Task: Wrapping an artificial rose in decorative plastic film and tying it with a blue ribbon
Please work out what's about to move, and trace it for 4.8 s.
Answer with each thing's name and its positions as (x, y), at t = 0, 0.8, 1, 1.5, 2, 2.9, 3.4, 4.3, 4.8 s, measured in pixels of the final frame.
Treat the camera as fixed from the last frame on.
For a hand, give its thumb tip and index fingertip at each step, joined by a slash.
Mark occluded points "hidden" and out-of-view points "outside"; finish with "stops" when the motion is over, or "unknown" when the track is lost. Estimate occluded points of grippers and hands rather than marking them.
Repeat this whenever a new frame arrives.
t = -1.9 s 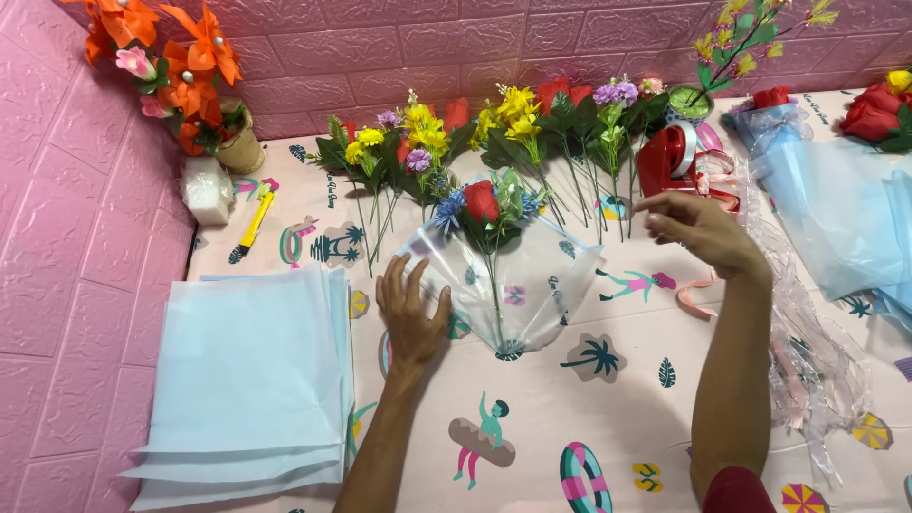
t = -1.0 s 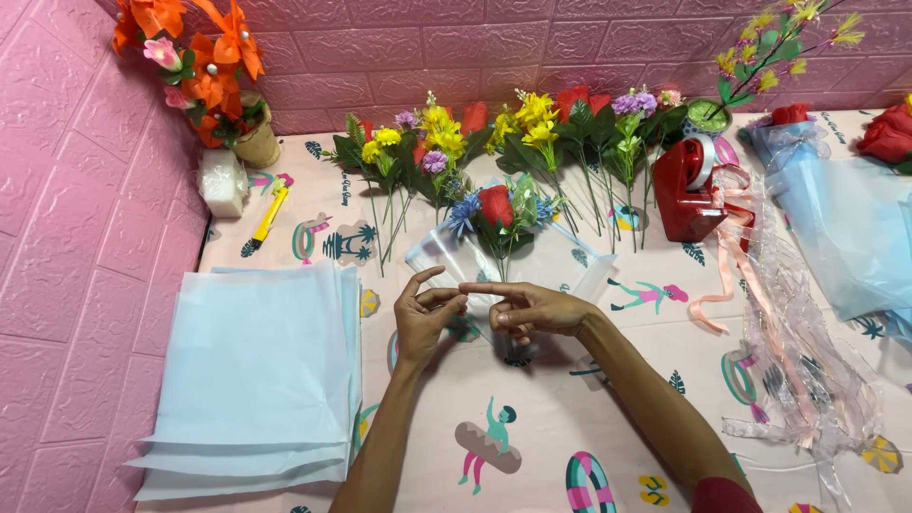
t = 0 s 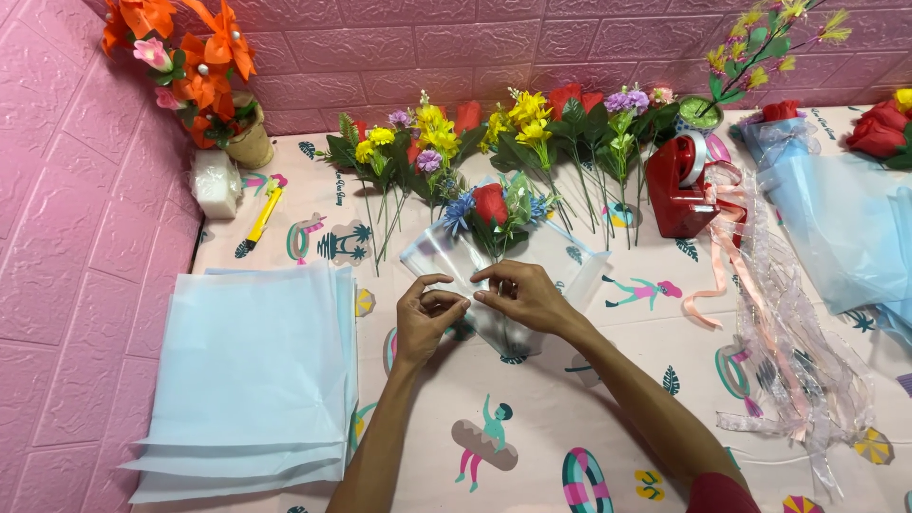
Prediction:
translucent pale blue wrapping film: (504, 261) (502, 282) (504, 280) (502, 280) (504, 282) (503, 282) (503, 283) (502, 278) (505, 275)
piece of clear tape: (472, 289) (512, 277) (504, 316) (501, 325) (500, 327) (502, 322) hidden hidden hidden
left hand: (468, 304)/(452, 280) (496, 338)/(498, 329) (500, 339)/(501, 329) (502, 349)/(501, 329) (504, 352)/(501, 328) (502, 353)/(500, 324) (499, 340)/(490, 286) (487, 307)/(484, 294) (503, 322)/(499, 307)
right hand: (478, 295)/(472, 283) (516, 275)/(515, 269) (509, 318)/(509, 315) (502, 337)/(507, 337) (501, 342)/(505, 338) (494, 331)/(504, 312) (508, 335)/(507, 324) (490, 332)/(488, 292) (506, 334)/(502, 305)

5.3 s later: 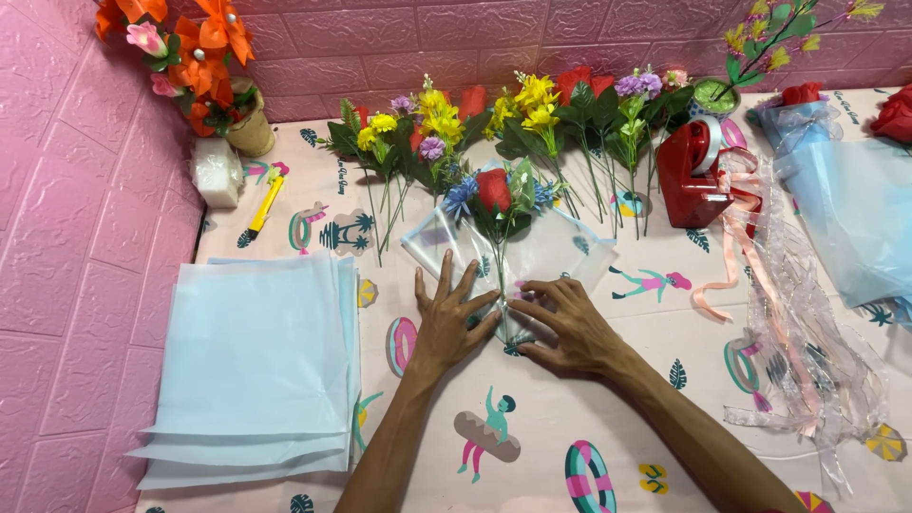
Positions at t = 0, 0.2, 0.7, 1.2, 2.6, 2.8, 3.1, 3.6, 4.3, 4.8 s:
left hand: (502, 312)/(500, 296) (502, 311)/(501, 296) (529, 348)/(513, 337) (515, 336)/(510, 322) (514, 329)/(517, 315) (516, 327)/(517, 318) (519, 313)/(518, 313) (542, 305)/(540, 298) (567, 335)/(567, 302) (571, 348)/(568, 303)
right hand: (515, 348)/(503, 303) (534, 346)/(522, 324) (537, 348)/(527, 320) (519, 327)/(504, 308) (587, 238)/(593, 237) (587, 239)/(593, 242) (586, 238)/(591, 240) (586, 239)/(592, 241) (586, 239)/(593, 242) (600, 234)/(600, 229)

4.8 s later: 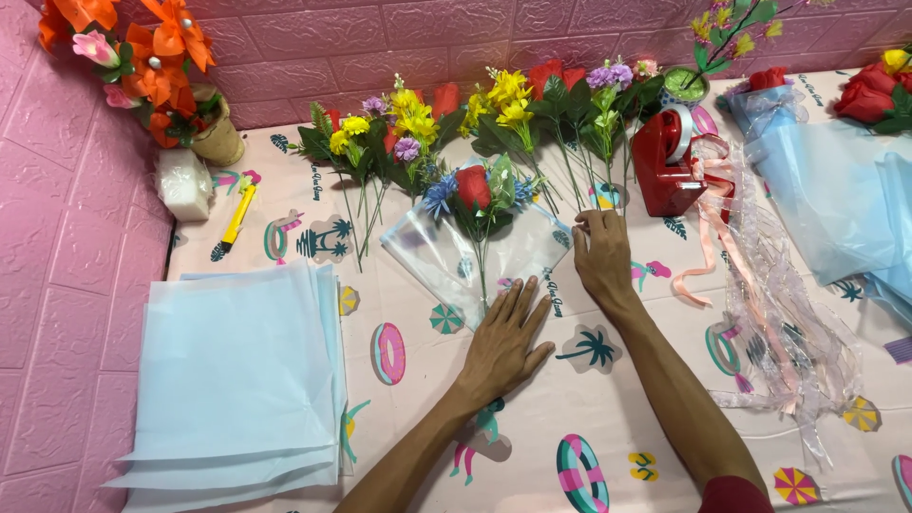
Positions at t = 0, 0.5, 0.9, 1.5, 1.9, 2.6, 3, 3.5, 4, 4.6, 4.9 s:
piece of clear tape: hidden hidden hidden hidden (692, 184) (615, 207) (536, 260) (538, 261) (529, 258) (523, 266) (523, 268)
right hand: (577, 227)/(577, 222) (562, 256)/(558, 252) (566, 256)/(559, 251) (691, 174)/(688, 178) (708, 184)/(699, 199) (624, 210)/(621, 197) (540, 254)/(533, 248) (542, 259)/(534, 248) (532, 252)/(526, 246) (520, 268)/(519, 254) (523, 267)/(522, 256)

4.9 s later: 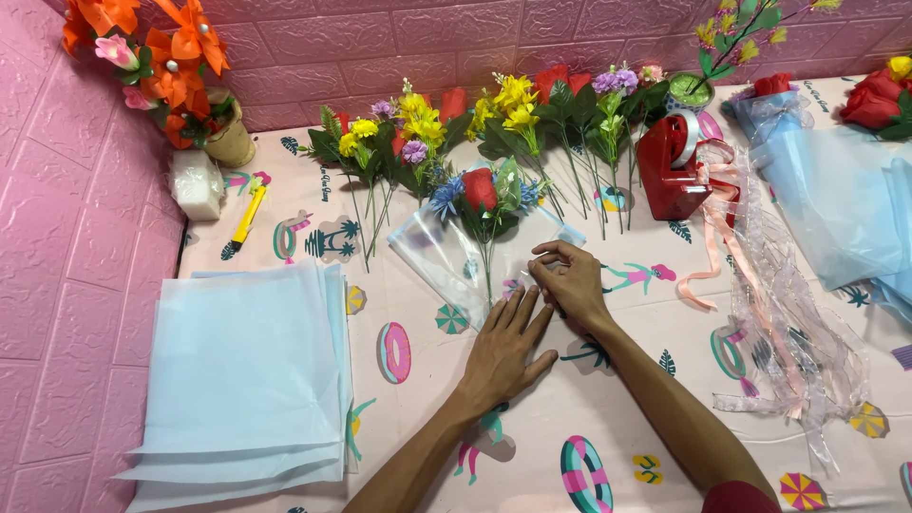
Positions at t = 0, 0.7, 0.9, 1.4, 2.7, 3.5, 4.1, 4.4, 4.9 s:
piece of clear tape: hidden hidden hidden hidden hidden (700, 190) (696, 199) (551, 256) (481, 277)
left hand: (559, 352)/(553, 305) (559, 351)/(552, 307) (559, 351)/(552, 308) (560, 352)/(552, 308) (464, 283)/(430, 257) (460, 285)/(427, 253) (462, 284)/(429, 255) (458, 283)/(439, 257) (482, 289)/(475, 269)
right hand: (530, 267)/(529, 256) (532, 275)/(530, 253) (530, 274)/(533, 247) (539, 270)/(531, 266) (614, 231)/(604, 227) (711, 180)/(706, 182) (695, 195)/(695, 195) (559, 239)/(553, 240) (524, 273)/(486, 272)

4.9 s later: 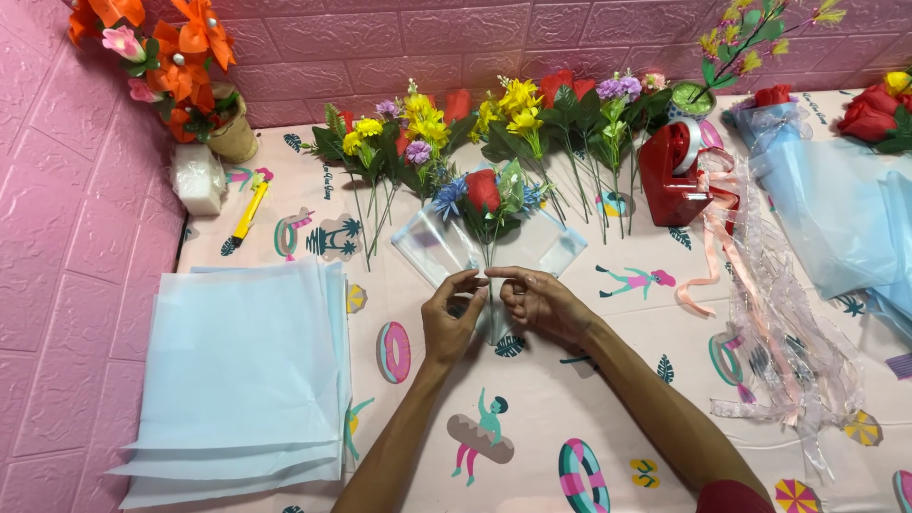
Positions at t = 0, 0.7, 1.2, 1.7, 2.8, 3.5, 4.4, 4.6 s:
piece of clear tape: (484, 278) (495, 280) (549, 257) (512, 300) (503, 319) (501, 320) hidden hidden
left hand: (485, 291)/(479, 270) (489, 295)/(477, 278) (491, 298)/(489, 286) (511, 338)/(503, 300) (510, 344)/(503, 314) (511, 346)/(501, 316) (512, 348)/(503, 298) (511, 348)/(502, 292)
right hand: (528, 275)/(489, 273) (504, 286)/(500, 264) (555, 247)/(547, 243) (515, 318)/(513, 279) (507, 327)/(505, 326) (505, 328)/(501, 321) (503, 328)/(500, 318) (506, 328)/(502, 313)

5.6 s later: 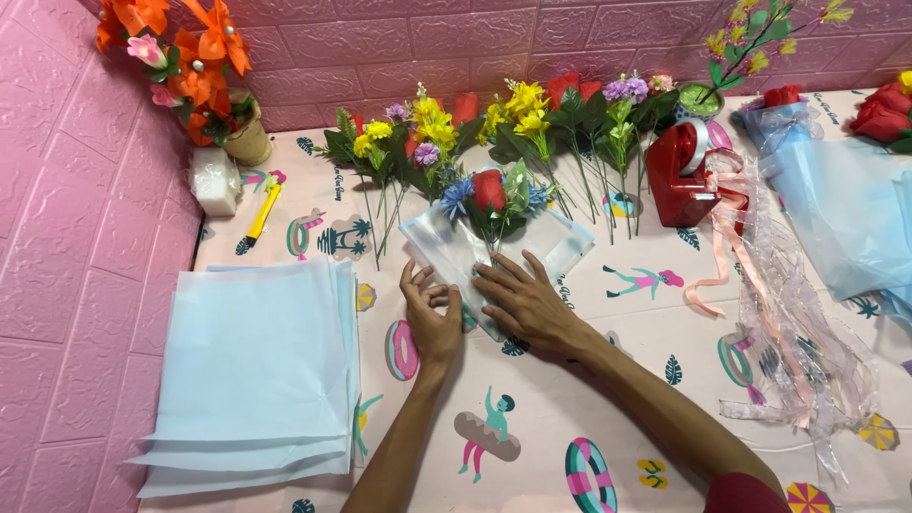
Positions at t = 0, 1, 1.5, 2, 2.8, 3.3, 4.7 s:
translucent pale blue wrapping film: (496, 262) (507, 267) stops
left hand: (454, 291)/(410, 261) (476, 296)/(467, 280) (488, 304)/(484, 288) (496, 336)/(492, 302) (501, 333)/(489, 318) (497, 335)/(482, 308) (509, 328)/(483, 325)
right hand: (483, 308)/(470, 282) (504, 318)/(489, 303) (512, 325)/(498, 320) (517, 326)/(498, 321) (517, 325)/(496, 313) (517, 334)/(499, 328) (523, 330)/(503, 325)

